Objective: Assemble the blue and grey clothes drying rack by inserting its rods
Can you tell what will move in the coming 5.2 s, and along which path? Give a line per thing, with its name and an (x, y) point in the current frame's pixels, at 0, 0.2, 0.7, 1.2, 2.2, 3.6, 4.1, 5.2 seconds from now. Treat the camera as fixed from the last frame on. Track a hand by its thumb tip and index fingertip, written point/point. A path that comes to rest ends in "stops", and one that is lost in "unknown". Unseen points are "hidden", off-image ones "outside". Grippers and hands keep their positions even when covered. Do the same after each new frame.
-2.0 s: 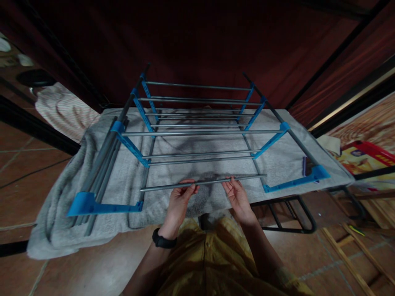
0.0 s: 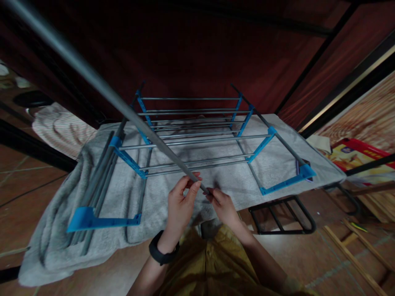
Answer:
grey metal rod: (183, 168) (188, 167) (210, 176) (207, 180) (206, 190) stops
left hand: (200, 183)/(200, 177) (199, 183)/(200, 178) (194, 187)/(201, 174) (191, 192)/(198, 182) (189, 199)/(197, 191) (184, 200)/(189, 193) (184, 200)/(188, 193) (164, 198)/(165, 193)
right hand: (208, 197)/(202, 192) (203, 200)/(198, 194) (211, 193)/(206, 189) (227, 184)/(224, 180) (233, 184)/(234, 186) (233, 185)/(236, 188) stops

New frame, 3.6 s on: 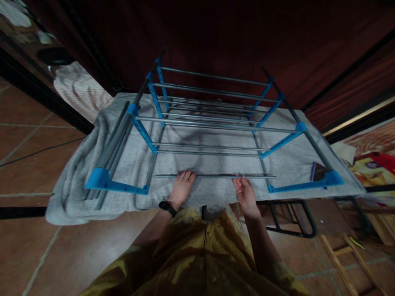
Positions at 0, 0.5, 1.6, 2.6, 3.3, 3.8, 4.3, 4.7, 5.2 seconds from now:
left hand: (190, 181)/(196, 176) (190, 181)/(195, 176) (172, 176)/(173, 171) (170, 175)/(166, 170) (166, 177)/(163, 174) stops

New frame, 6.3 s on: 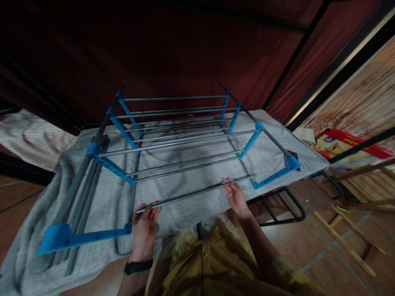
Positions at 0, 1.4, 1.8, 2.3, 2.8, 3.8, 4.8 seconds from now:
left hand: (151, 208)/(146, 206) (154, 207)/(151, 208) (154, 206)/(153, 208) (151, 205)/(153, 207) (143, 207)/(145, 206) stops

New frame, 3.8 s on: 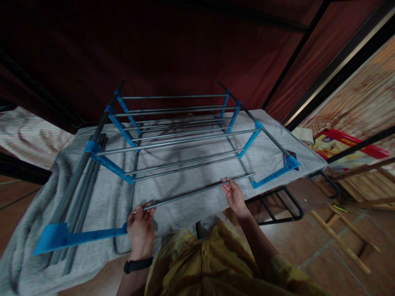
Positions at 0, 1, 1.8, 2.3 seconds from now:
left hand: (142, 206)/(141, 210) (143, 204)/(141, 207) (152, 204)/(148, 206) (157, 207)/(151, 205)

